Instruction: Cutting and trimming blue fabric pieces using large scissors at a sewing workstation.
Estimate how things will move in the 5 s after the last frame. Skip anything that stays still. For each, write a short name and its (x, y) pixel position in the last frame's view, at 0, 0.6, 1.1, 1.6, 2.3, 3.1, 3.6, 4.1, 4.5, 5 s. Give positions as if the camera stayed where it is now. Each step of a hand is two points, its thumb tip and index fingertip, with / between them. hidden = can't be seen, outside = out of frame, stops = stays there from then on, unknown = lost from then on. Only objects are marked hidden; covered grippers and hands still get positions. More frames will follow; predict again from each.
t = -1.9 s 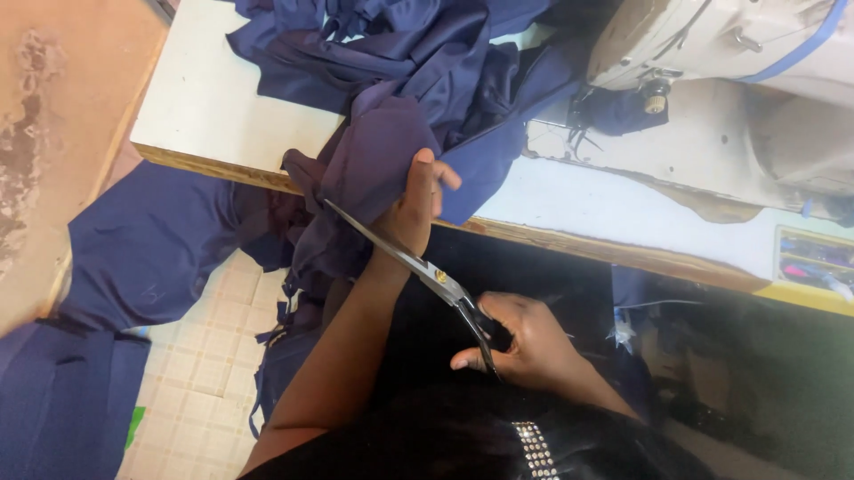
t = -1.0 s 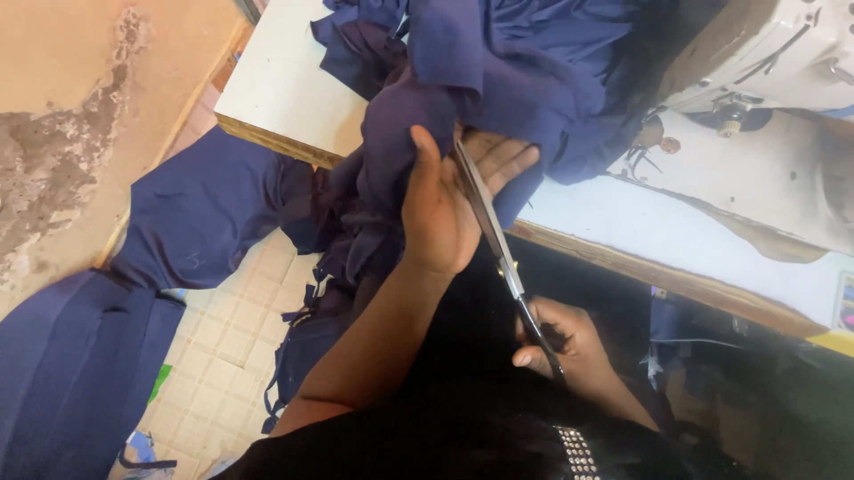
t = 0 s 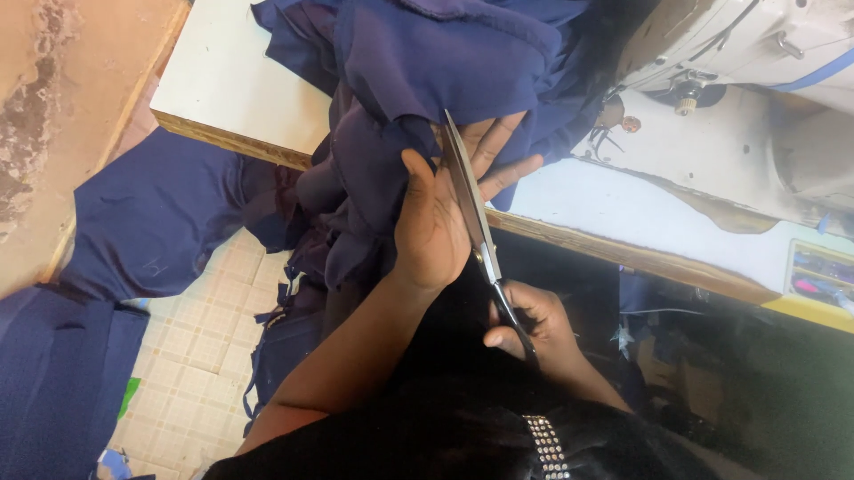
large metal scissors with black handles: (487, 252) (479, 255) (413, 283) (466, 271) (470, 265) (485, 254) (510, 246) (459, 266) (457, 268) (473, 268)
bunch of navy blue fabric pieces: (420, 87) (400, 104) (374, 132) (373, 92) (391, 124) (393, 124) (408, 121) (380, 99) (351, 74) (395, 106)
left hand: (406, 157)/(502, 119) (413, 194)/(459, 169) (392, 182)/(408, 209) (332, 110)/(378, 82) (367, 149)/(466, 132) (369, 164)/(474, 135) (464, 183)/(471, 150) (399, 112)/(426, 112) (284, 119)/(323, 97) (383, 152)/(481, 145)
right hand: (483, 335)/(500, 331) (482, 353)/(489, 332) (445, 359)/(477, 334) (485, 361)/(505, 341) (475, 347)/(503, 337) (482, 334)/(502, 335) (521, 356)/(502, 332) (474, 361)/(496, 331) (479, 360)/(493, 333) (482, 360)/(498, 342)

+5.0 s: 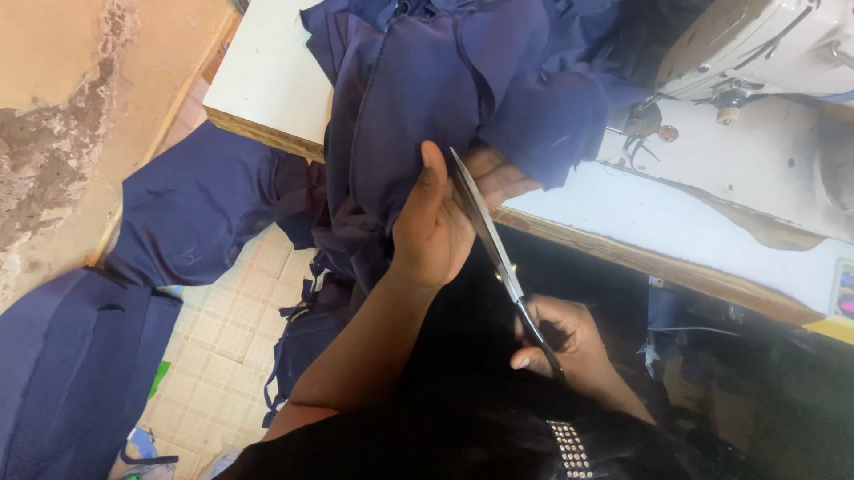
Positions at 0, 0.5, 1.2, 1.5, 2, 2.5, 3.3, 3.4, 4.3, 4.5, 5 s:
large metal scissors with black handles: (504, 269) (496, 268) (510, 259) (521, 259) (472, 275) (511, 252) (505, 255) (503, 256) (489, 260) (473, 272) (456, 284)
bunch of navy blue fabric pieces: (440, 107) (431, 102) (438, 102) (432, 105) (411, 144) (413, 128) (413, 129) (413, 130) (450, 112) (453, 116) (430, 89)
left hand: (426, 150)/(522, 147) (407, 160)/(483, 125) (438, 177)/(521, 148) (454, 191)/(482, 155) (485, 202)/(473, 193) (430, 124)/(469, 127) (434, 134)/(491, 120) (427, 136)/(493, 121) (570, 86)/(558, 77) outside (326, 78)/(370, 66)
right hand: (510, 360)/(526, 344) (495, 338)/(528, 346) (502, 335)/(525, 339) (529, 353)/(523, 338) (490, 358)/(531, 340) (521, 333)/(532, 336) (502, 326)/(532, 333) (504, 334)/(530, 334) (502, 336)/(549, 336) (492, 340)/(540, 334) (487, 362)/(531, 347)

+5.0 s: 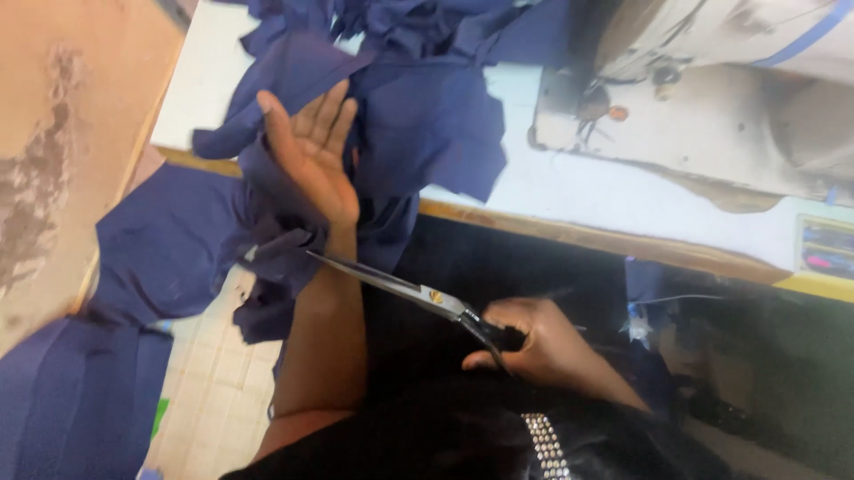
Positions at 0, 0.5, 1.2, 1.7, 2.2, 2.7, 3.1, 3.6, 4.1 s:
large metal scissors with black handles: (427, 295) (476, 266) (475, 271) (444, 277) (460, 269) (474, 268) (476, 272) stops
bunch of navy blue fabric pieces: (374, 107) (416, 114) (406, 118) (411, 141) (298, 93) (378, 115) (386, 117) (382, 124) (390, 131)
left hand: (264, 109)/(312, 91) (354, 148)/(451, 128) (356, 162)/(445, 116) (422, 160)/(452, 183) (257, 138)/(294, 114) (357, 156)/(437, 135) (376, 165)/(457, 146) (384, 176)/(468, 133) (413, 213)/(469, 148)
right hand: (466, 370)/(508, 349) (491, 347)/(510, 342) (494, 354)/(504, 343) (466, 356)/(498, 335) (476, 350)/(500, 332) (486, 358)/(498, 346) (481, 345)/(502, 338) (487, 356)/(497, 338) (488, 348)/(499, 343)

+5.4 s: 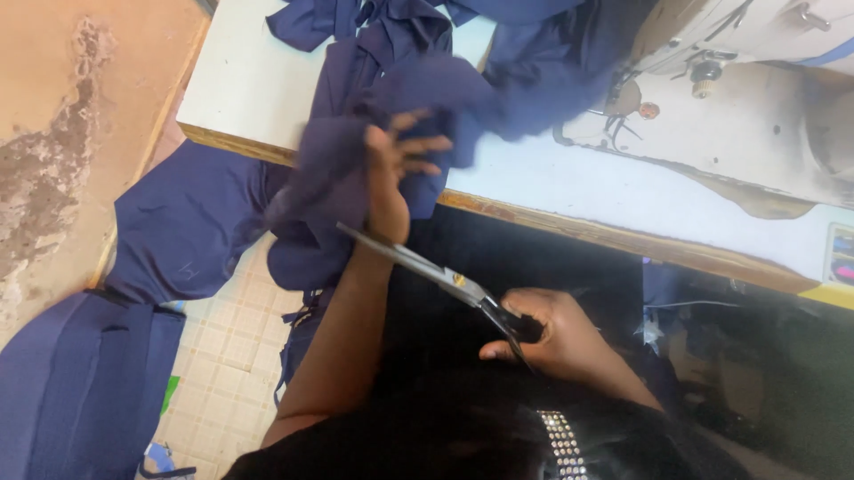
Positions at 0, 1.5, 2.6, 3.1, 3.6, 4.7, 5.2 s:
large metal scissors with black handles: (450, 279) (509, 255) (507, 250) (477, 254) (486, 250) (488, 256) (487, 257)
bunch of navy blue fabric pieces: (387, 107) (419, 98) (409, 101) (411, 114) (315, 62) (379, 99) (385, 103)
left hand: (379, 147)/(416, 127) (403, 134)/(496, 110) (407, 130)/(481, 119) (450, 133)/(477, 135) (234, 127)/(273, 95) (370, 141)/(469, 126) (410, 101)/(456, 120)
right hand: (483, 356)/(514, 335) (503, 320)/(534, 330) (512, 328)/(524, 325) (489, 335)/(521, 318) (501, 338)/(519, 321) (492, 334)/(510, 330) (494, 338)/(509, 330)

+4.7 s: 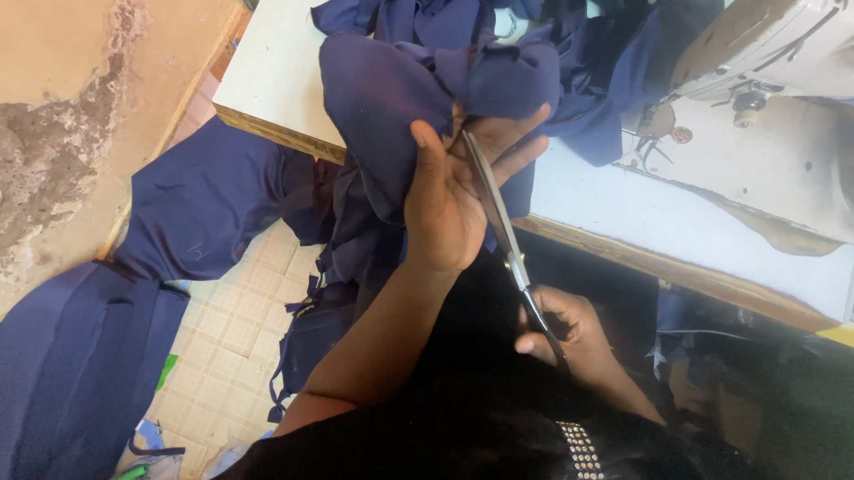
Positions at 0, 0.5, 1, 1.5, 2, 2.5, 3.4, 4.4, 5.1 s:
large metal scissors with black handles: (514, 260) (513, 261) (515, 253) (515, 250) (433, 281) (483, 266) (504, 267) (476, 267) (480, 269)
bunch of navy blue fabric pieces: (434, 93) (435, 98) (428, 109) (422, 122) (413, 136) (398, 92) (413, 111) (422, 115) (331, 71)
left hand: (418, 134)/(520, 128) (462, 98)/(502, 121) (437, 115)/(517, 136) (443, 175)/(485, 158) (384, 179)/(423, 190) (350, 138)/(389, 134) (407, 159)/(491, 125) (479, 175)/(468, 160) (304, 138)/(352, 107)
right hand: (512, 339)/(529, 336) (515, 343)/(529, 336) (505, 327)/(534, 331) (517, 346)/(513, 331) (466, 358)/(496, 335) (499, 356)/(514, 337) (509, 350)/(525, 341) (486, 351)/(509, 331) (490, 355)/(511, 334)

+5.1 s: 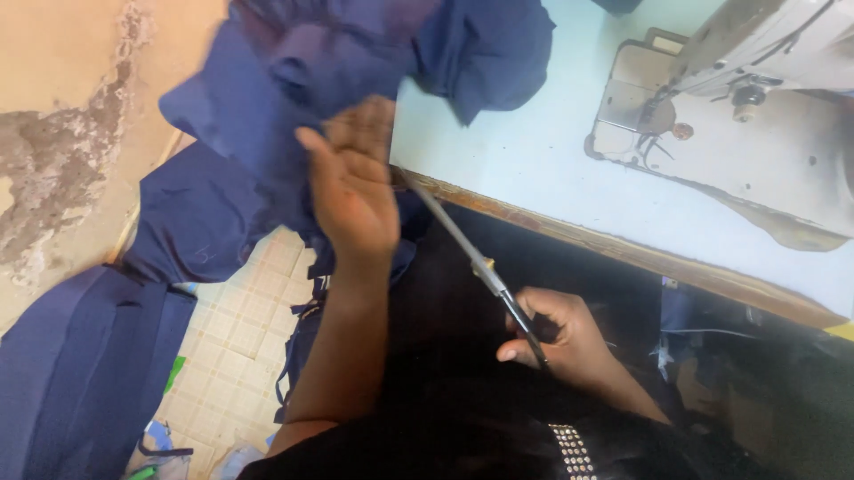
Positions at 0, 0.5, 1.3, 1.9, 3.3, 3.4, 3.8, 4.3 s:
large metal scissors with black handles: (483, 268) (496, 263) (489, 266) (493, 262) (488, 270) (490, 263) (490, 265) (504, 260)
bunch of navy blue fabric pieces: (334, 73) (432, 95) (403, 90) (407, 98) (384, 90) (393, 97) (408, 115) (403, 115)
left hand: (307, 139)/(354, 108) (403, 151)/(473, 124) (372, 177)/(439, 136) (390, 178)/(450, 117) (344, 155)/(390, 123) (366, 161)/(427, 117) (423, 178)/(461, 116) (438, 140)/(463, 104)
right hand: (493, 354)/(514, 332) (502, 345)/(524, 334) (506, 355)/(520, 345) (501, 338)/(527, 338) (503, 359)/(521, 338) (507, 354)/(523, 340) (505, 348)/(526, 341) (512, 352)/(522, 339)

